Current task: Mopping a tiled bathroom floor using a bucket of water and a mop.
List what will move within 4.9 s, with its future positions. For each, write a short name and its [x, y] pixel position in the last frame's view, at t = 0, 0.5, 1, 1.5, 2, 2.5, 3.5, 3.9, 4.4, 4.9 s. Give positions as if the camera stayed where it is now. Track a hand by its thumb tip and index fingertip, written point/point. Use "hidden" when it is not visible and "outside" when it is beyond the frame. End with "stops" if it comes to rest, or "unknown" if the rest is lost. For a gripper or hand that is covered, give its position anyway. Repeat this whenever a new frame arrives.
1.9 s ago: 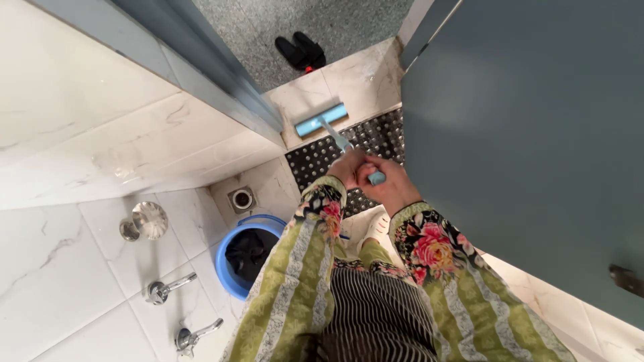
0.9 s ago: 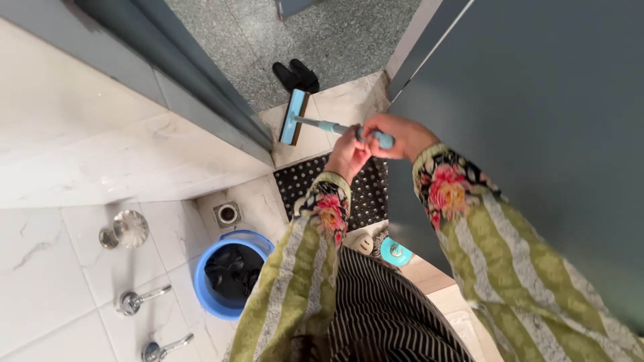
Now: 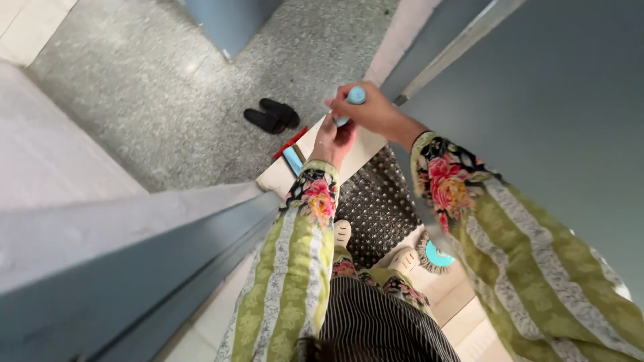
light-blue floor squeegee with grey pole: [297, 158] [385, 124] [386, 146] [387, 120] [385, 129] [381, 154] [390, 135] [355, 165] [320, 208] [300, 189]
left hand: [332, 107]/[340, 106] [426, 115]/[429, 121] [424, 161]/[428, 160] [426, 117]/[431, 119] [421, 137]/[398, 134] [416, 157]/[415, 160] [402, 135]/[402, 147] [378, 162]/[384, 151] [349, 185]/[356, 182] [319, 157]/[334, 165]
right hand: [330, 110]/[335, 113] [450, 99]/[445, 112] [454, 158]/[441, 170] [461, 113]/[449, 129] [457, 131]/[446, 142] [419, 165]/[422, 165] [407, 151]/[411, 151] [377, 174]/[383, 171] [335, 210]/[339, 208] [313, 205]/[313, 191]

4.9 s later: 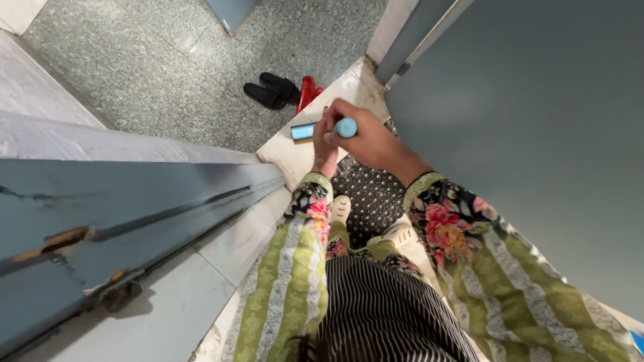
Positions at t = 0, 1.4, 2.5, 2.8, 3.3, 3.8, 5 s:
light-blue floor squeegee with grey pole: [311, 131] [370, 258] [269, 274] [249, 266] [254, 259] stops
door, grey on one side and red on the other: [528, 151] [528, 151] [528, 151] [528, 151] [528, 151] [602, 123] [547, 132]
left hand: [329, 106]/[344, 115] [374, 210]/[375, 205] [228, 295]/[241, 272] [226, 287]/[242, 258] [394, 217]/[398, 204] [478, 215]/[455, 210] [444, 249]/[430, 244]
right hand: [326, 141]/[327, 127] [391, 249]/[387, 245] [260, 286]/[259, 262] [297, 236]/[297, 229] [396, 187]/[390, 179] [480, 191]/[478, 188] [451, 236]/[457, 223]

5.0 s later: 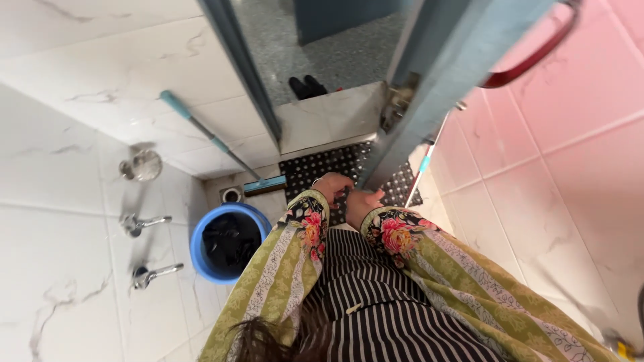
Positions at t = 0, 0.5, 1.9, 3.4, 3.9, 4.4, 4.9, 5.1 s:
door, grey on one side and red on the other: [443, 85] [353, 18] outside outside stops
metal sliding door bolt: hidden [276, 4] outside outside stops
left hand: [354, 188]/[347, 186] [289, 109]/[284, 114] [257, 6]/[232, 0] [257, 2]/outside [303, 13]/[297, 12] [356, 3]/[356, 9] [393, 16]/[390, 20] [405, 25]/[403, 28]
right hand: [365, 184]/[376, 181] [313, 70]/[315, 80] outside outside outside outside [418, 12]/[424, 6] [429, 14]/[432, 10]

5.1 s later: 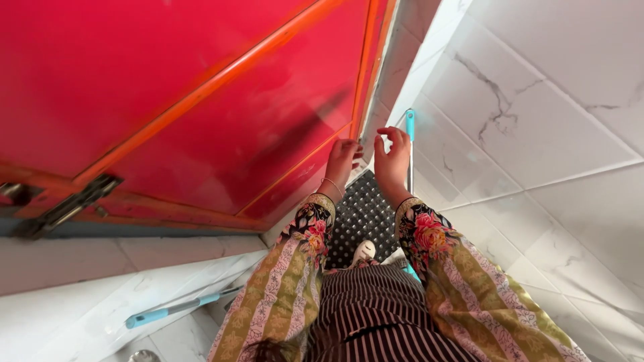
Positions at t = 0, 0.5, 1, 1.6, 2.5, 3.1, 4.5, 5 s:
spin mop with round turquoise head: [411, 181] [411, 181] [411, 181] [411, 181] [411, 181] [402, 152] [447, 285] [441, 309]
left hand: [357, 143]/[353, 141] [384, 138]/[383, 139] [389, 132]/[390, 136] [393, 112]/[397, 125] [401, 111]/[402, 127] [406, 123]/[393, 132] [472, 270]/[480, 275] [471, 348]/[478, 342]
right hand: [379, 138]/[380, 132] [401, 136]/[400, 132] [407, 140]/[406, 135] [411, 128]/[416, 128] [400, 144]/[416, 136] [392, 143]/[409, 139] [454, 268]/[456, 276] [468, 328]/[469, 330]

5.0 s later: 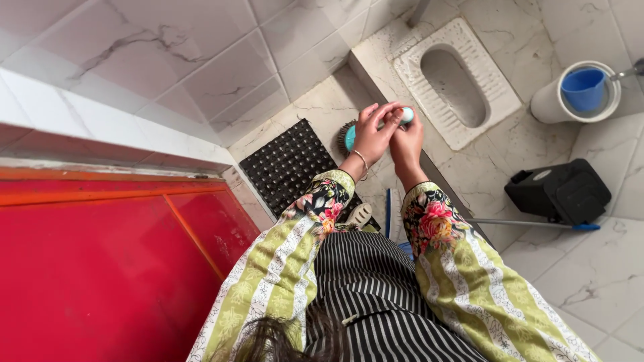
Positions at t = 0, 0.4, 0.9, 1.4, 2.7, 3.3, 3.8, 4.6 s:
spin mop with round turquoise head: [370, 131] [392, 137] [400, 138] [376, 144] [262, 92] [222, 103] [256, 92] [365, 81]
left hand: [403, 116]/[398, 105] [444, 140]/[420, 118] [427, 128]/[411, 142] [384, 131]/[392, 137] [300, 78]/[305, 80] [248, 105]/[252, 103] [294, 71]/[299, 74] [411, 98]/[420, 102]
right hand: [385, 114]/[387, 113] [418, 125]/[419, 130] [418, 142]/[414, 125] [387, 138]/[391, 135] [280, 66]/[286, 65] [206, 108]/[208, 105] [285, 61]/[289, 60] [420, 74]/[425, 79]

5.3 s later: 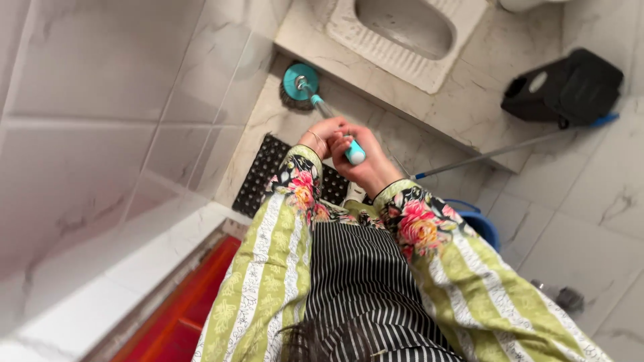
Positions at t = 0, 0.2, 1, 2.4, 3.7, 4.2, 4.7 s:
spin mop with round turquoise head: [320, 106] [335, 109] [347, 146] [378, 168] [398, 170] [473, 214] [447, 205]
left hand: [346, 125]/[339, 128] [368, 127]/[368, 133] [337, 160]/[343, 157] [376, 180]/[367, 187] [398, 178]/[392, 186] [456, 214]/[447, 218] [425, 218]/[416, 225]
right hand: [337, 130]/[345, 131] [377, 134]/[383, 139] [329, 166]/[341, 169] [372, 193]/[371, 192] [414, 206]/[415, 201] [458, 233]/[461, 239] [417, 233]/[421, 241]

